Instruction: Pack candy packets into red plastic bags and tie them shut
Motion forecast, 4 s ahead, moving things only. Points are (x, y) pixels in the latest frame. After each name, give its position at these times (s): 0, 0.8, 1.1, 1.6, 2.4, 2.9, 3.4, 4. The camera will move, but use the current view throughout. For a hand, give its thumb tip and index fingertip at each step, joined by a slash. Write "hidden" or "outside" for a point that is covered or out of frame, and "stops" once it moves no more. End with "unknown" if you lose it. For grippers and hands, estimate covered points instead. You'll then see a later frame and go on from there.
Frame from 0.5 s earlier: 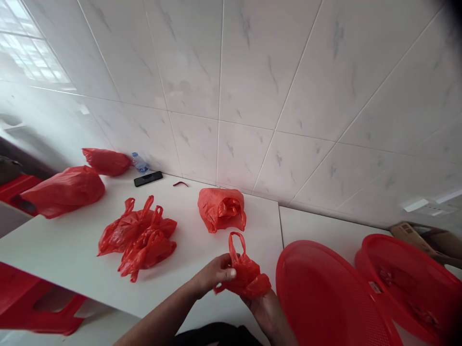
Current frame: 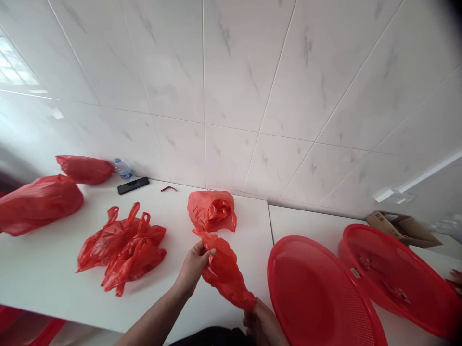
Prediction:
empty red plastic bag: (225, 272) (220, 275) (221, 267) (252, 281) (210, 292) (216, 277) (215, 288) (241, 247)
left hand: (217, 249)/(218, 246) (225, 260)/(223, 259) (200, 242)/(197, 244) (198, 251)/(196, 244) (186, 260)/(190, 260) (191, 250)/(189, 253) (200, 247)/(197, 249) (218, 250)/(214, 254)
right hand: (248, 298)/(248, 307) (222, 291)/(224, 284) (266, 270)/(264, 274) (270, 276)/(264, 275) (252, 297)/(254, 327) (260, 322)/(249, 298) (258, 309)/(253, 300) (279, 279)/(271, 288)

